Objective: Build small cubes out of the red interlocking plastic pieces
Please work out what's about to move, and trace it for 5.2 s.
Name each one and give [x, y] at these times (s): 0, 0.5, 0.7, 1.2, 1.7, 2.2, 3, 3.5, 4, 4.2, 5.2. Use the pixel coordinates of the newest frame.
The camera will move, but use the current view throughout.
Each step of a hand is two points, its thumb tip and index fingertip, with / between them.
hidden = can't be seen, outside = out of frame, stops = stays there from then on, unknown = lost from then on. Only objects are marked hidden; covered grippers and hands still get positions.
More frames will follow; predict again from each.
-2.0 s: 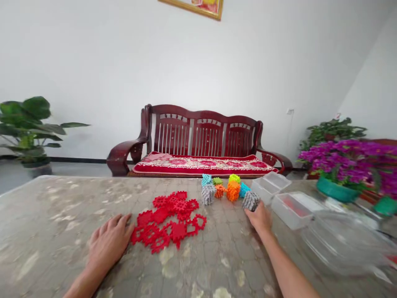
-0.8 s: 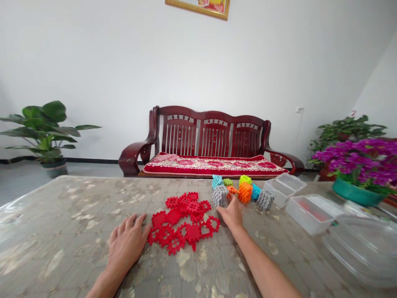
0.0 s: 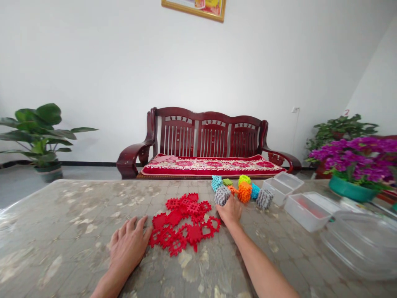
light gray stack of interlocking pieces: [222, 195] [251, 203] stops
left hand: [148, 227]/[145, 218] [148, 227]/[145, 218] [147, 227]/[145, 218] [148, 227]/[145, 218] [155, 225]/[154, 213] [156, 222]/[155, 211] stops
right hand: [221, 204]/[227, 196] [247, 211]/[255, 207] [250, 208]/[258, 207] [256, 213]/[261, 207] [212, 213]/[206, 203] [211, 213]/[207, 202] [227, 207]/[221, 198] [221, 205]/[217, 199] [208, 217]/[205, 202] [210, 215]/[207, 199] [222, 210]/[217, 194]

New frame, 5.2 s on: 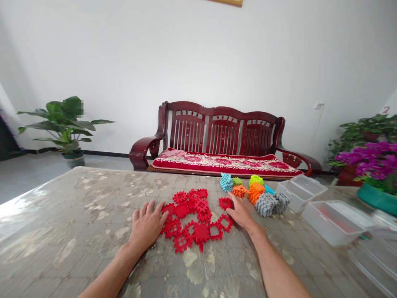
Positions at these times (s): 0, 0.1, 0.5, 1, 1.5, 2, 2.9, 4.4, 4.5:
red square frame piece: [225, 223] [225, 223] [225, 223] [225, 223] [226, 237] [226, 231] [226, 201] hidden hidden
right hand: [230, 210]/[226, 193] [231, 210]/[226, 194] [229, 215]/[225, 207] [228, 229]/[223, 210] [230, 234]/[225, 217] [233, 239]/[224, 220] [232, 210]/[222, 190] [217, 212]/[216, 198] [214, 216]/[213, 198]

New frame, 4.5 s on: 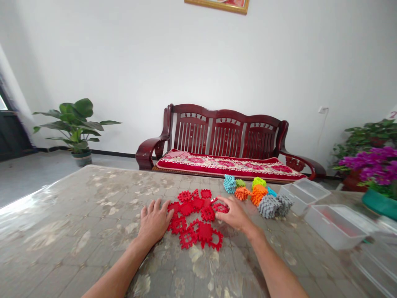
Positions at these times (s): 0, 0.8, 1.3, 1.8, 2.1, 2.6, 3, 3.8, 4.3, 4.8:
red square lattice piece: [221, 208] [233, 201] hidden hidden hidden hidden hidden hidden hidden hidden
red square lattice piece: hidden hidden hidden hidden [209, 211] [210, 212] [211, 214] [233, 203] hidden hidden
right hand: [218, 216]/[217, 199] [230, 204]/[236, 195] [234, 212]/[226, 196] [231, 212]/[225, 194] [215, 215]/[212, 202] [217, 210]/[211, 198] [217, 224]/[208, 207] [236, 208]/[229, 197] [234, 212]/[228, 194] [226, 207]/[231, 190]

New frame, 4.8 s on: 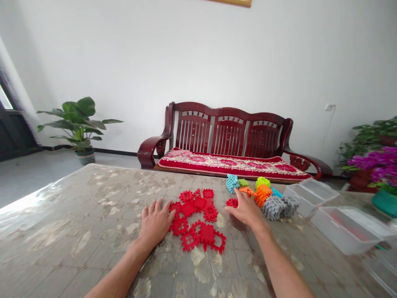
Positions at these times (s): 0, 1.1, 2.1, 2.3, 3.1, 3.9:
stack of red interlocking squares: [232, 204] [242, 205] [244, 208] [244, 208] [247, 207] [248, 206]
right hand: [229, 207]/[234, 189] [243, 207]/[243, 195] [245, 213]/[244, 205] [245, 212]/[244, 205] [247, 210]/[248, 201] [249, 210]/[251, 198]

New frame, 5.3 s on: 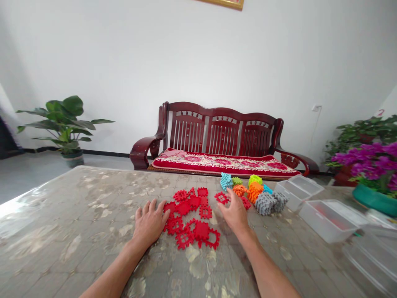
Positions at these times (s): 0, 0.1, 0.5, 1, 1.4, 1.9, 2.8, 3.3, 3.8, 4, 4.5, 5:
red square lattice piece: [222, 198] [235, 197] [243, 201] hidden hidden hidden hidden hidden hidden hidden hidden hidden
red square lattice piece: [205, 212] [205, 212] [205, 212] [205, 212] [207, 213] [211, 214] [227, 195] [220, 194] [220, 201] [220, 204] [242, 199] [241, 200]
right hand: [222, 204]/[226, 190] [232, 201]/[239, 189] [242, 202]/[249, 194] [214, 217]/[211, 203] [211, 219]/[207, 205] [213, 220]/[209, 210] [247, 199]/[249, 192] [224, 200]/[221, 197] [220, 205]/[221, 202] [223, 205]/[221, 196] [243, 199]/[246, 189] [241, 203]/[245, 188]

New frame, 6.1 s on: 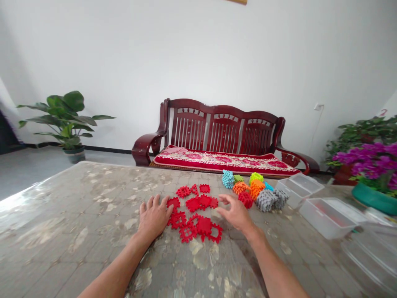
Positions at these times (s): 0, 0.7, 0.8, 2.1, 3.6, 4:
solid red square piece: [204, 225] [230, 197] [239, 195] hidden hidden hidden
red square frame piece: [215, 233] [215, 233] [215, 233] [223, 215] hidden hidden
solid red square piece: [204, 201] [204, 201] [204, 201] [204, 201] [211, 202] [215, 207]
right hand: [220, 210]/[219, 198] [230, 206]/[225, 189] [238, 202]/[232, 187] [225, 219]/[218, 216] [219, 203]/[212, 190] [223, 205]/[219, 202]

